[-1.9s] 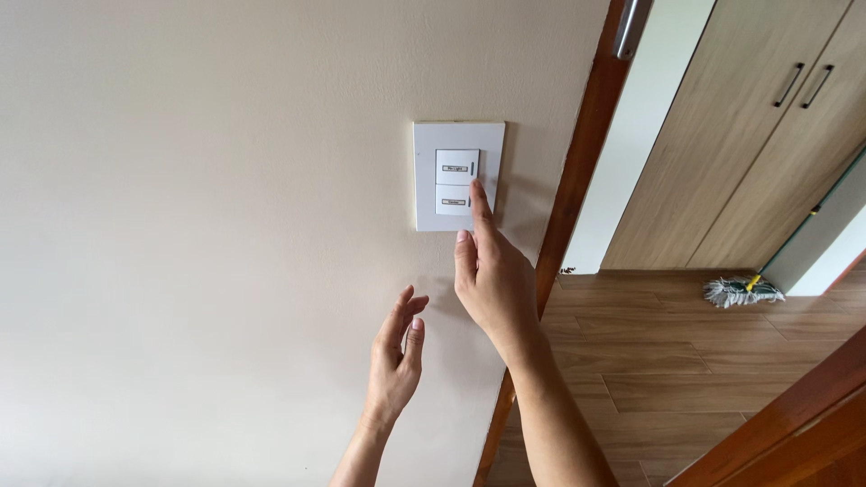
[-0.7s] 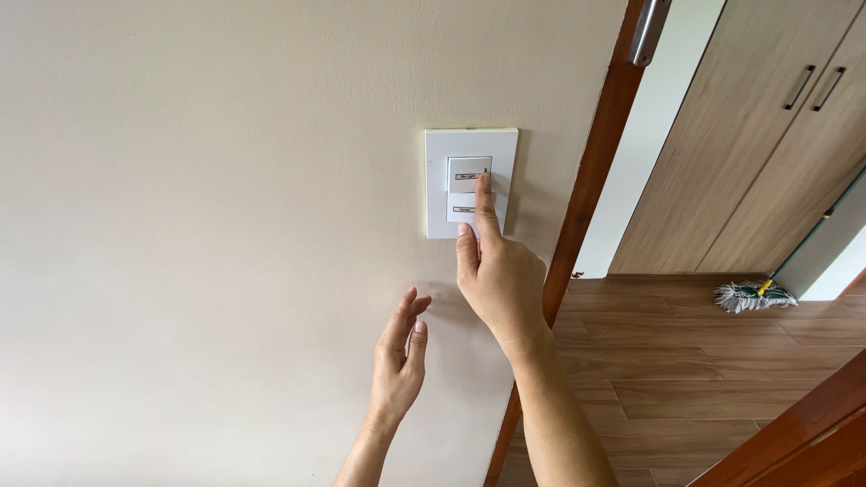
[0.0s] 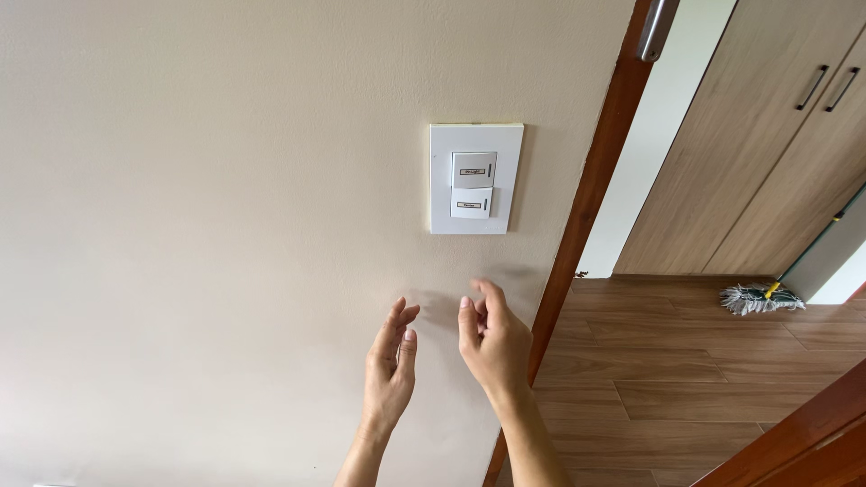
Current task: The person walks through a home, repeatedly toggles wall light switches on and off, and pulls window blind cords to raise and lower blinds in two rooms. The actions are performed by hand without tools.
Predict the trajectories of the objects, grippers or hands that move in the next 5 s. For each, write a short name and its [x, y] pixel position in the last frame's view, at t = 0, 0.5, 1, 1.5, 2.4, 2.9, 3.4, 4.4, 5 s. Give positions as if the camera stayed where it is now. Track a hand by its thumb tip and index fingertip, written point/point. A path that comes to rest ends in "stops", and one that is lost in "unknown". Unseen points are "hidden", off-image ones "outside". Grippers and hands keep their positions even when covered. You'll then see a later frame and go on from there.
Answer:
right hand: [467, 300]/[473, 286] [449, 254]/[482, 211] [451, 253]/[482, 208] [477, 265]/[482, 267] [466, 290]/[475, 272] [449, 250]/[471, 198] [442, 240]/[473, 186] [432, 235]/[474, 179] [439, 275]/[472, 218]

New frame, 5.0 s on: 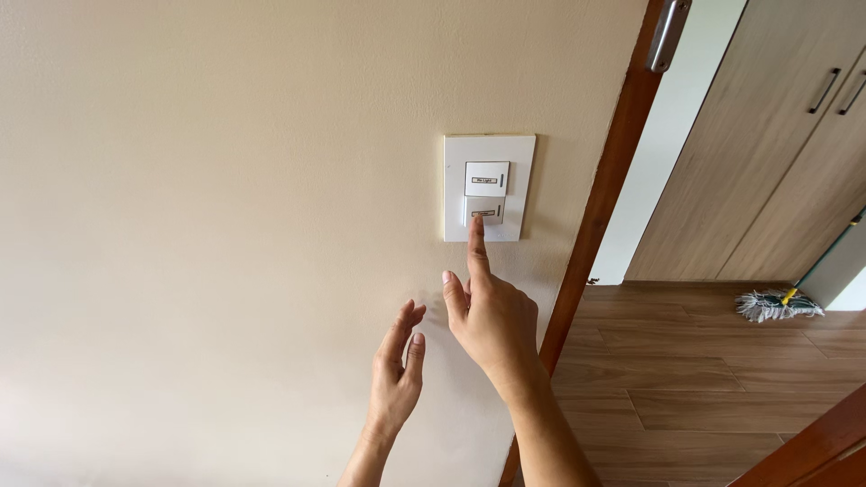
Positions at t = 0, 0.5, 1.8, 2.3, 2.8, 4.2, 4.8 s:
left hand: [419, 335]/[410, 300] [418, 335]/[410, 301] [455, 346]/[451, 309] [571, 384]/[569, 349] [665, 353]/[656, 322] [663, 174]/[652, 167] [621, 135]/[608, 134]
right hand: [449, 276]/[482, 220] [444, 274]/[479, 219] [518, 297]/[530, 280] [649, 378]/[658, 366] [733, 343]/[729, 334] [704, 171]/[695, 174] [649, 121]/[641, 125]

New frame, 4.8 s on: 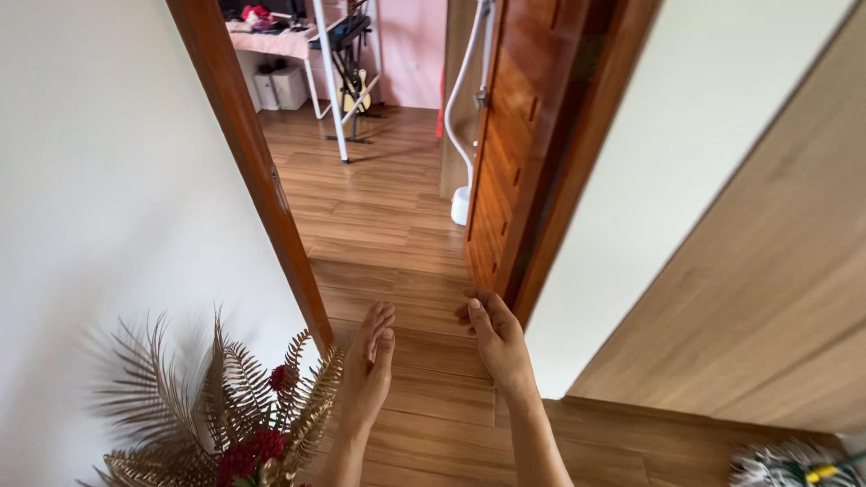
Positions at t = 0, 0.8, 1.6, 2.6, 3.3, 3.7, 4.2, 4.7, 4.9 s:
left hand: [389, 332]/[380, 303] [372, 136]/[363, 124] [301, 71]/[289, 68] [204, 57]/[188, 61] [229, 70]/[218, 71] [233, 68]/[228, 68] stops
right hand: [474, 303]/[464, 296] [417, 119]/[412, 121] [335, 54]/[329, 59] [196, 43]/[190, 49] [196, 23]/[185, 20] [196, 12]/outside stops

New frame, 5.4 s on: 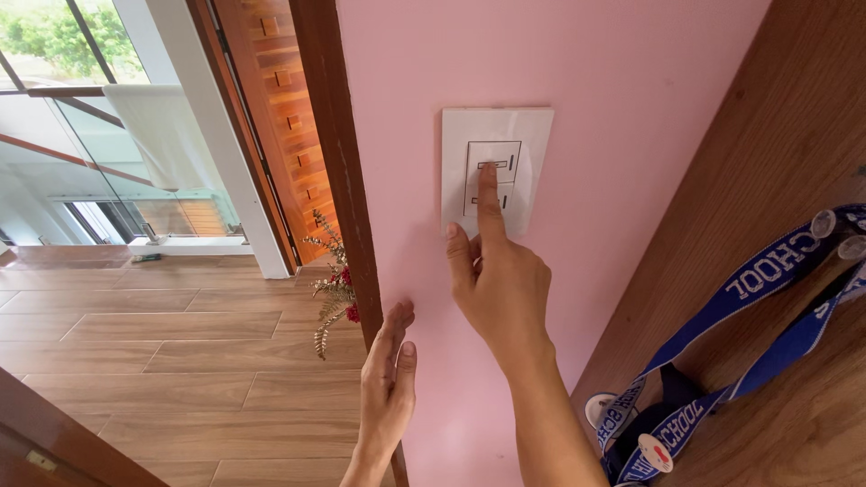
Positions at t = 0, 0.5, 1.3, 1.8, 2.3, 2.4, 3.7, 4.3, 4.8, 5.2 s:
left hand: [409, 342]/[397, 305] [405, 336]/[393, 300] [414, 339]/[407, 302] [481, 374]/[486, 333] outside outside unknown
right hand: [451, 231]/[491, 169] [435, 228]/[495, 167] [454, 273]/[494, 220] [542, 388]/[567, 353] outside outside unknown

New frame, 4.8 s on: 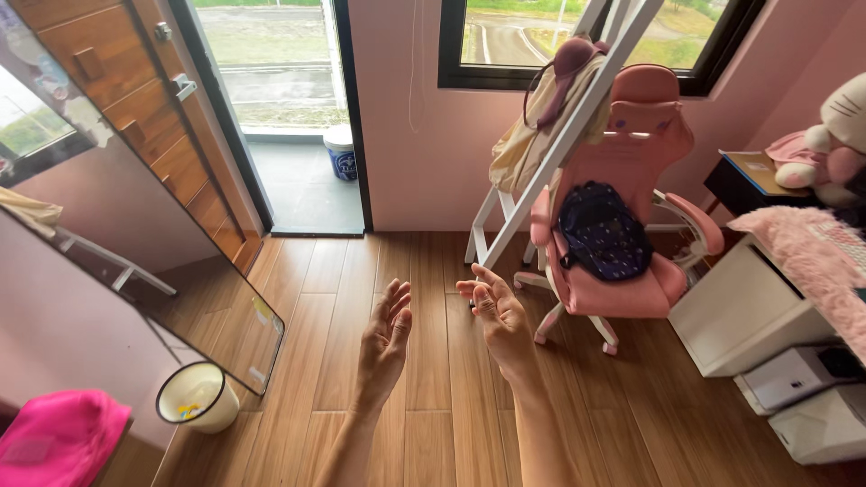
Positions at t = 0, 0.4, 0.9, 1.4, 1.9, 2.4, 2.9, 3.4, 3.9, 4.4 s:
white beaded blind cord: [418, 65] [418, 65] [418, 65] [418, 65] [418, 65] [418, 65] outside [423, 0] outside outside
left hand: [409, 311]/[395, 280] [413, 174]/[406, 157] [408, 101]/[402, 93] [407, 61]/[404, 57] [397, 33]/[395, 29] [395, 22]/[395, 20] [406, 14]/[404, 11] [415, 3]/[417, 2] [415, 9]/[417, 21] [418, 21]/[419, 32]
right hand: [477, 287]/[473, 266] [456, 160]/[456, 153] [445, 90]/[443, 88] [438, 44]/[436, 45] [422, 16]/[422, 14] outside outside/[421, 6] [420, 33]/[419, 41] [426, 40]/[420, 44] outside

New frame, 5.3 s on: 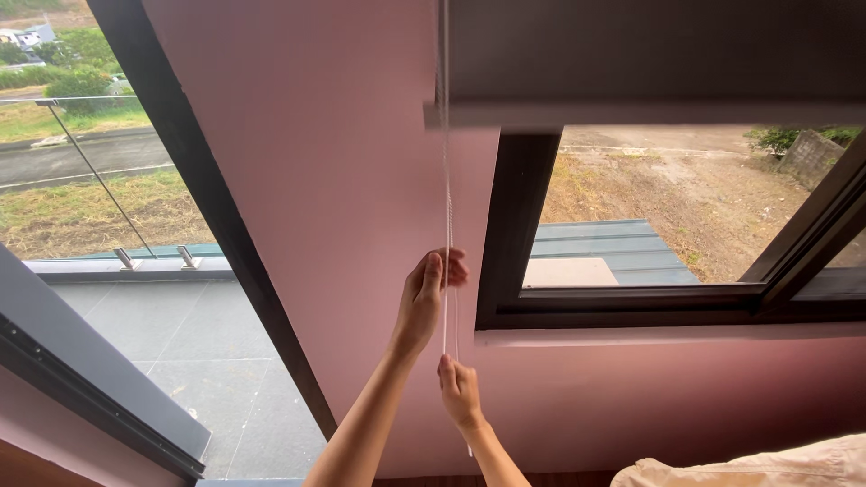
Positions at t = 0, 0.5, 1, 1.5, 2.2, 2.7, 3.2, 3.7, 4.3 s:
grey roller blind: [649, 62] [639, 89] [632, 118] [630, 144] [634, 149] [631, 170] [635, 174] [639, 178] [642, 189]
left hand: [433, 254]/[459, 263] [443, 290]/[450, 320] [446, 338]/[446, 365] [431, 342]/[440, 338] [437, 277]/[444, 306] [427, 322]/[434, 350] [434, 363]/[445, 382] [416, 278]/[450, 280] [437, 302]/[447, 331]
right hand: [447, 354]/[445, 383] [462, 346]/[451, 347] [459, 263]/[434, 262] [461, 301]/[452, 328] [452, 327]/[443, 343] [455, 303]/[438, 300] [450, 308]/[441, 338] [454, 322]/[446, 350] [454, 343]/[443, 367]

